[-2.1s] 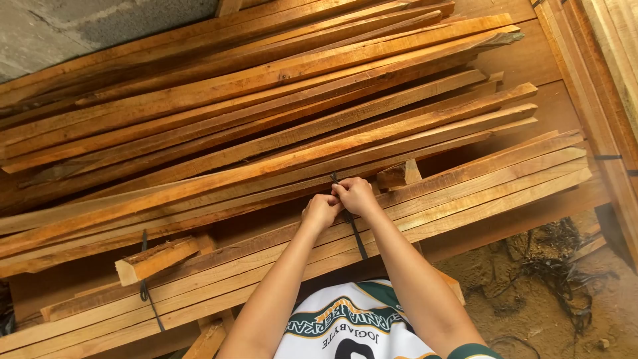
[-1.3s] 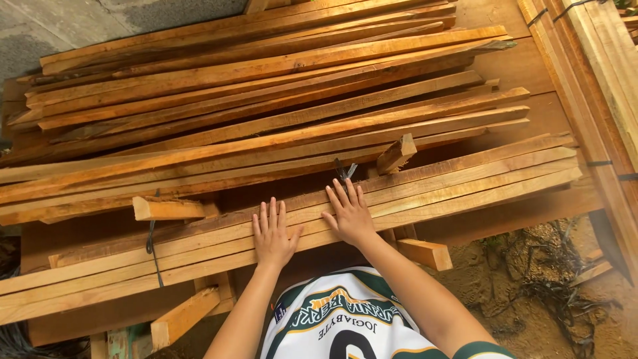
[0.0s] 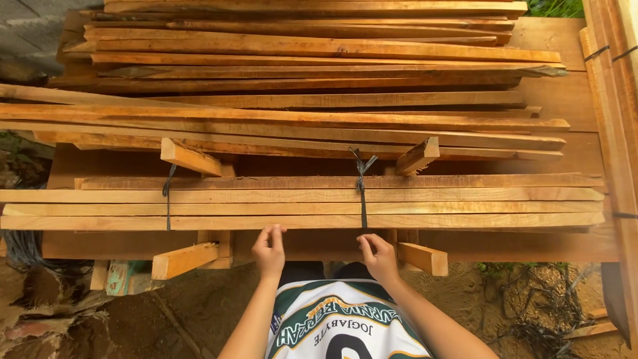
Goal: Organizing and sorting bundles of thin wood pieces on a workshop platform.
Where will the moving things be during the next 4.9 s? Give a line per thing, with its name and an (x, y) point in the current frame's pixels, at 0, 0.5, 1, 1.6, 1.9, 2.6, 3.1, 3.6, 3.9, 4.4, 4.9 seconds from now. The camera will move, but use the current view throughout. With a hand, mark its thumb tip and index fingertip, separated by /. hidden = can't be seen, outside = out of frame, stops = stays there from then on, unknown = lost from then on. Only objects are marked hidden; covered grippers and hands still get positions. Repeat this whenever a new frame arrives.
strap-tied bundle of wooden slats: (302, 202) (302, 201) (304, 193) (298, 192) (298, 192) (303, 203) (303, 205) (305, 210) (305, 213) (306, 224) (305, 222)
left hand: (278, 225)/(285, 229) (224, 204)/(237, 220) (228, 182)/(238, 200) (239, 198)/(245, 216) (278, 196)/(274, 192) (292, 193)/(276, 184) (286, 205)/(271, 180) (276, 222)/(268, 189) (273, 228)/(269, 196) (291, 235)/(274, 209) (296, 226)/(283, 214)
right hand: (360, 240)/(356, 242) (369, 208)/(365, 218) (379, 202)/(364, 199) (356, 200)/(349, 222) (327, 185)/(330, 177) (302, 195)/(328, 187) (306, 204)/(328, 182) (320, 227)/(333, 193) (319, 231)/(331, 197) (319, 242)/(327, 209) (317, 241)/(326, 208)

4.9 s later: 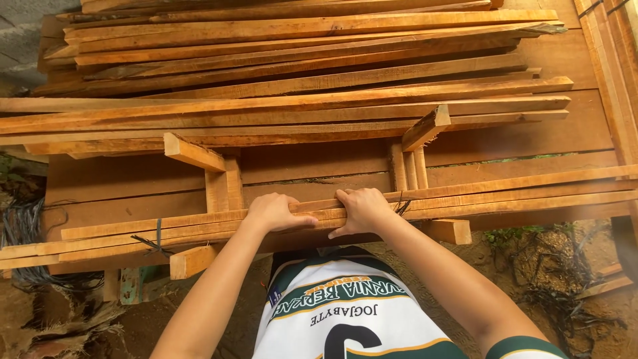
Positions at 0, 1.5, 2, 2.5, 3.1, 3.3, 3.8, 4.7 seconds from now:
strap-tied bundle of wooden slats: (323, 218) (314, 212) (300, 213) (293, 210) (289, 209) (295, 212) (317, 218) (300, 194)
left hand: (316, 224)/(298, 213) (383, 185)/(383, 179) (238, 226)/(252, 236) (218, 203)/(249, 210) (224, 197)/(247, 218) (232, 197)/(252, 221) (247, 212)/(267, 219) (243, 198)/(263, 202)
right hand: (337, 236)/(342, 201) (414, 188)/(383, 212) (256, 210)/(271, 190) (230, 204)/(261, 207) (232, 187)/(262, 204) (279, 173)/(305, 194) (317, 192)/(338, 208) (297, 175)/(325, 169)

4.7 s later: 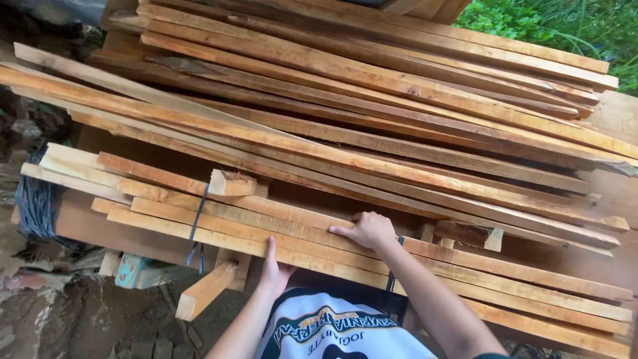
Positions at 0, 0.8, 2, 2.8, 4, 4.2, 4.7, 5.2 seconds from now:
strap-tied bundle of wooden slats: (324, 245) (327, 248) (331, 246) (333, 242) (327, 230) (323, 234) (320, 225) (326, 250)
left hand: (268, 238)/(285, 237) (378, 254)/(358, 224) (323, 262)/(310, 221) (319, 264)/(305, 228) (283, 243)/(288, 247) (276, 226)/(288, 225) (284, 222)/(282, 228) (287, 259)/(292, 250)
right hand: (328, 232)/(356, 226) (422, 280)/(393, 274) (364, 280)/(369, 278) (361, 263)/(387, 233) (356, 229)/(373, 209) (355, 232)/(370, 214) (352, 227)/(369, 210) (347, 273)/(368, 240)

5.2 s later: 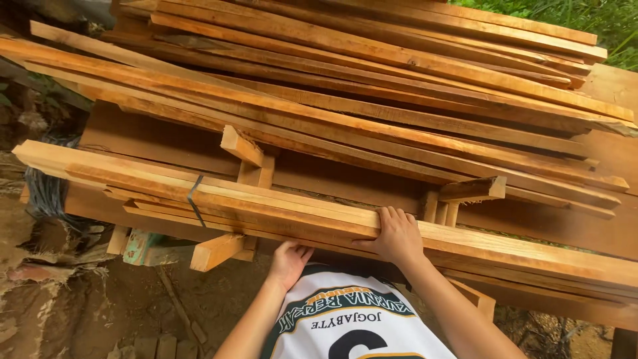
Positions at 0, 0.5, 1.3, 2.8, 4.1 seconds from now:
strap-tied bundle of wooden slats: (337, 227) (337, 237) (342, 240) (341, 246) (330, 231)
left hand: (298, 239)/(301, 232) (307, 262)/(300, 267) (332, 253)/(340, 225) (457, 249)/(418, 245) (256, 212)/(279, 210)
right hand: (359, 246)/(379, 214) (362, 264)/(375, 232) (363, 265)/(378, 237) (470, 254)/(428, 254) (289, 211)/(299, 219)

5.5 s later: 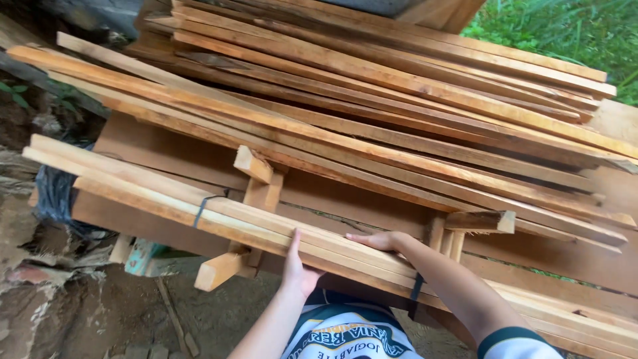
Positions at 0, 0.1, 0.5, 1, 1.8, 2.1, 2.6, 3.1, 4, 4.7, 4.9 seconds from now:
strap-tied bundle of wooden slats: (339, 256) (335, 249) (325, 240) (328, 247) (332, 240) (333, 238) (335, 246) (348, 260) (341, 257) (330, 255) (335, 254)
left hand: (295, 230)/(301, 239) (295, 231)/(299, 239) (281, 231)/(285, 240) (277, 226)/(279, 235) (262, 238)/(260, 238) (278, 210)/(267, 231) (361, 258)/(362, 259) (438, 268)/(415, 241) (341, 274)/(343, 279) (269, 240)/(273, 254) (269, 241)/(272, 254)
right hand: (349, 236)/(357, 242) (348, 230)/(361, 240) (336, 234)/(363, 225) (334, 229)/(357, 230) (289, 216)/(303, 211) (290, 213)/(305, 204) (376, 288)/(364, 300) (450, 270)/(419, 280) (394, 299)/(391, 305) (367, 244)/(384, 237) (361, 242)/(379, 239)

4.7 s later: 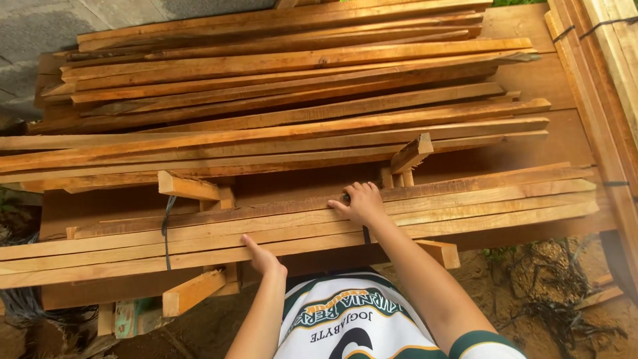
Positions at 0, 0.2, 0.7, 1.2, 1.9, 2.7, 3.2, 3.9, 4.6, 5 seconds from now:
left hand: (243, 234)/(256, 249) (243, 236)/(255, 250) (240, 239)/(255, 254) (251, 232)/(263, 249) (310, 247)/(318, 248) (292, 242)/(299, 238) (283, 225)/(285, 232) (235, 248)/(250, 247) stops
right hand: (331, 202)/(346, 192) (325, 203)/(343, 196) (327, 213)/(345, 206) (337, 209)/(355, 203) (362, 206)/(377, 197) (301, 209)/(312, 197) (302, 206)/(314, 203) (351, 203)/(359, 200) stops

